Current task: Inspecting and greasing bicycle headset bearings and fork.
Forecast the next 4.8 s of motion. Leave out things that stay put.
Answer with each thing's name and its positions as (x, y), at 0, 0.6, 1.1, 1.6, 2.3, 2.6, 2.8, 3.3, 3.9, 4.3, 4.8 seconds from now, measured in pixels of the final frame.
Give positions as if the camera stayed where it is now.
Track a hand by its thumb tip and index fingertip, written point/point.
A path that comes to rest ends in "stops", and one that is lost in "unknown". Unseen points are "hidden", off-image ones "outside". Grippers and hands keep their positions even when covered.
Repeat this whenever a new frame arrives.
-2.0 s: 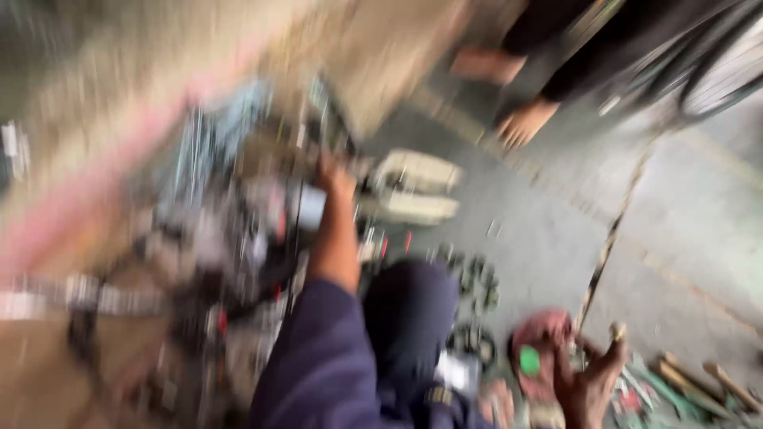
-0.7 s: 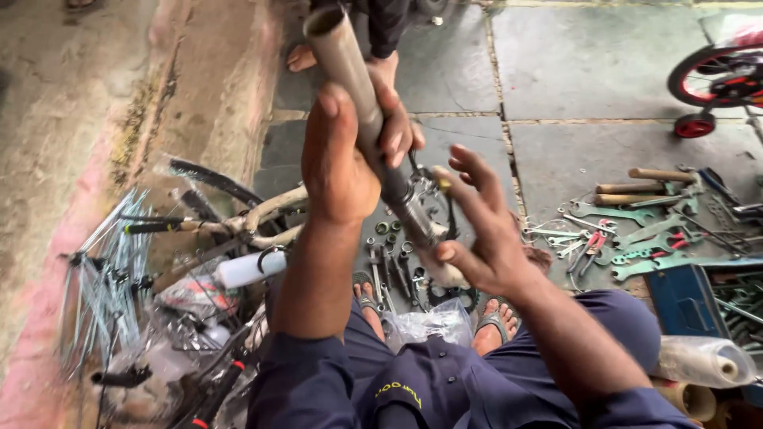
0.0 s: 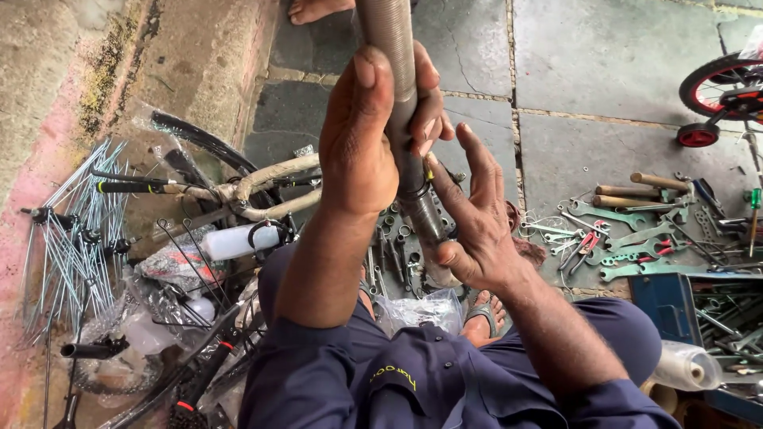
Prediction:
bicycle fork with steel steerer tube: (412, 191) (414, 189) (416, 199) (412, 203) (406, 204) (404, 202) (403, 200) (409, 192) (403, 211) stops
left hand: (360, 72)/(424, 90) (367, 70)/(430, 92) (368, 103)/(442, 135) (360, 110)/(440, 150) (362, 102)/(440, 143) (363, 102)/(441, 137) (364, 100)/(439, 140) (396, 137)/(452, 115) (327, 128)/(404, 119) (327, 135)/(407, 123) (333, 134)/(411, 122)
right hand: (438, 252)/(430, 161) (445, 298)/(468, 188) (447, 240)/(445, 186) (437, 246)/(445, 195) (429, 279)/(445, 196) (437, 284)/(451, 210) (435, 287)/(451, 208) (484, 276)/(504, 196) (481, 309)/(470, 198) (533, 280)/(471, 177) (448, 192)/(433, 158)

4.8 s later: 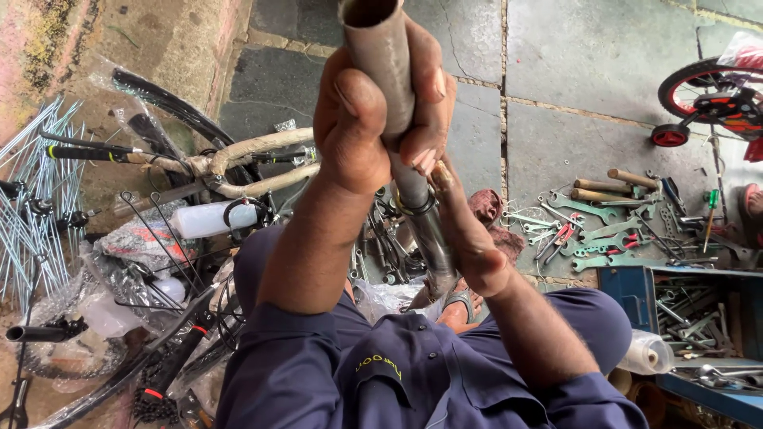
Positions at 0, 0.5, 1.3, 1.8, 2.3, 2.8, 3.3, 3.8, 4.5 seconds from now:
left hand: (343, 94)/(428, 89) (338, 97)/(428, 90) (356, 100)/(437, 94) (355, 105)/(443, 99) (360, 115)/(446, 106) (350, 113)/(453, 125) (366, 115)/(464, 124) (372, 119)/(466, 123) (409, 109)/(473, 101)
right hand: (449, 174)/(427, 135) (516, 247)/(437, 171) (425, 276)/(434, 179) (589, 209)/(457, 198) (618, 226)/(497, 189) (575, 199)/(449, 193) (581, 214)/(447, 201) (527, 285)/(502, 167) (444, 331)/(475, 217)

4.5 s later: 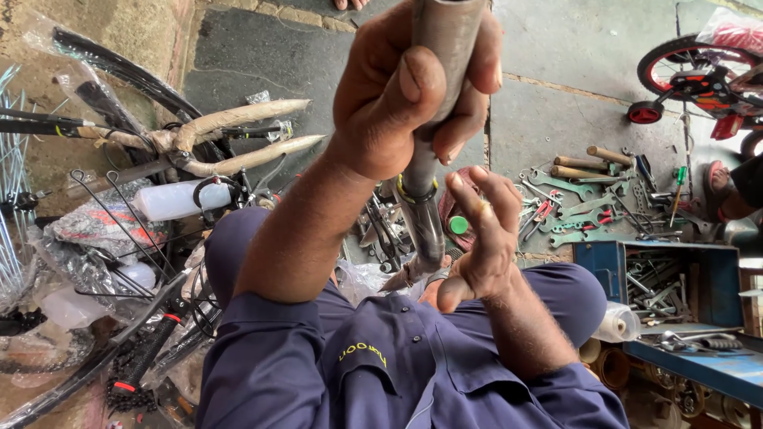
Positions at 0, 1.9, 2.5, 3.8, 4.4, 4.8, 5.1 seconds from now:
bicycle fork with steel steerer tube: (416, 186) (345, 140) (348, 164) (386, 179) (380, 167) (361, 167) (330, 204)
small white grease jar: (458, 229) hidden (459, 98) (419, 100) (414, 92) (458, 95) (480, 91)
green jar lid: (458, 224) hidden (476, 102) (482, 89) (425, 181) (484, 122) (504, 106)
left hand: (408, 81)/(478, 70) (298, 104)/(285, 132) (313, 105)/(310, 90) (408, 110)/(424, 40) (405, 124)/(413, 24) (438, 140)/(444, 51) (431, 145)/(421, 49)
right hand: (434, 316)/(470, 199) (442, 231)/(461, 203) (474, 116)/(508, 88) (481, 117)/(464, 79) (452, 219)/(452, 120) (449, 159)/(592, 89) (471, 123)/(580, 70)

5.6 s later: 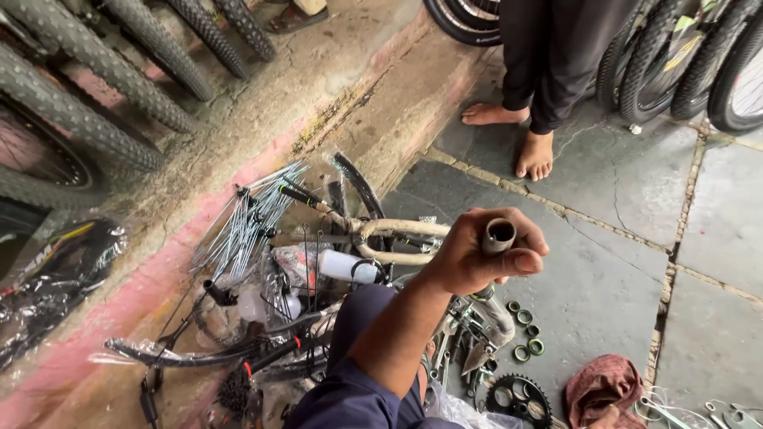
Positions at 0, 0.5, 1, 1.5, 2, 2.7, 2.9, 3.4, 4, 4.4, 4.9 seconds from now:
bicycle fork with steel steerer tube: (480, 292) (487, 303) (492, 289) (488, 287) (500, 290) (505, 291) (497, 272) (497, 300) (491, 293) stops
small white grease jar: (608, 338) (596, 385) outside outside outside outside outside hidden hidden hidden hidden
green jar lid: (623, 350) (605, 390) outside outside outside outside outside hidden hidden hidden hidden
left hand: (535, 265)/(534, 254) (552, 255)/(538, 253) (545, 214)/(531, 223) (542, 215)/(523, 221) (534, 212)/(522, 216) (539, 223)/(523, 224) (517, 221)/(506, 206) (477, 245)/(504, 244) (483, 242)/(506, 238) (489, 242)/(510, 241) (509, 239)/(522, 234)
right hand: (566, 389)/(605, 380) (582, 354)/(621, 347) outside/(727, 309) (674, 419)/(708, 341) (637, 389)/(697, 334) (625, 403)/(691, 342) (607, 403)/(668, 349) (551, 347)/(530, 323) (537, 346)/(518, 326) (521, 380)/(535, 328) (507, 384)/(527, 335)

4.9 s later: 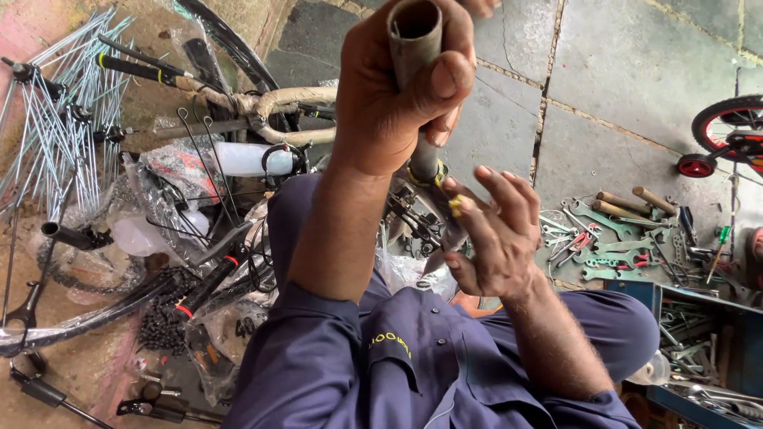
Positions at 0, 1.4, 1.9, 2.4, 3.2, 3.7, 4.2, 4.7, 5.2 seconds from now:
bicycle fork with steel steerer tube: (424, 169) (450, 166) (446, 183) (442, 205) (443, 223) (447, 194) (445, 206) (455, 201) (440, 214)
left hand: (451, 75)/(460, 60) (472, 63)/(477, 50) (459, 88)/(480, 97) (464, 79)/(482, 90) (370, 36)/(442, 52) (380, 53)/(425, 56) (395, 75)/(438, 72) (416, 76)/(457, 67) (373, 81)/(432, 71)
right hand: (447, 251)/(463, 194) (489, 252)/(554, 178) (472, 250)/(538, 181) (477, 236)/(568, 178) (449, 223)/(538, 184) (461, 213)/(554, 191) (513, 209)/(596, 189) (559, 187)/(618, 174) (553, 182)/(614, 169)

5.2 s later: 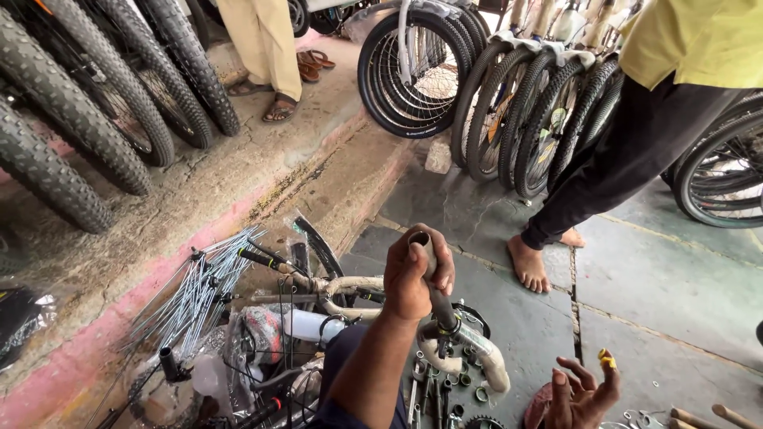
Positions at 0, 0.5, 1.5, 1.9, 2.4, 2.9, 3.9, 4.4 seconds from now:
left hand: (413, 248)/(440, 253) (406, 249)/(434, 248) (407, 259)/(445, 275) (413, 260)/(447, 267) (437, 262)/(458, 266) (438, 265)/(456, 266) (445, 277)/(466, 281) (445, 267)/(457, 252)
right hand: (560, 370)/(608, 362) (550, 380)/(595, 357) outside/(480, 361) outside/(490, 369) outside/(502, 358) outside/(495, 363) (500, 390)/(514, 320) (492, 402)/(523, 330)

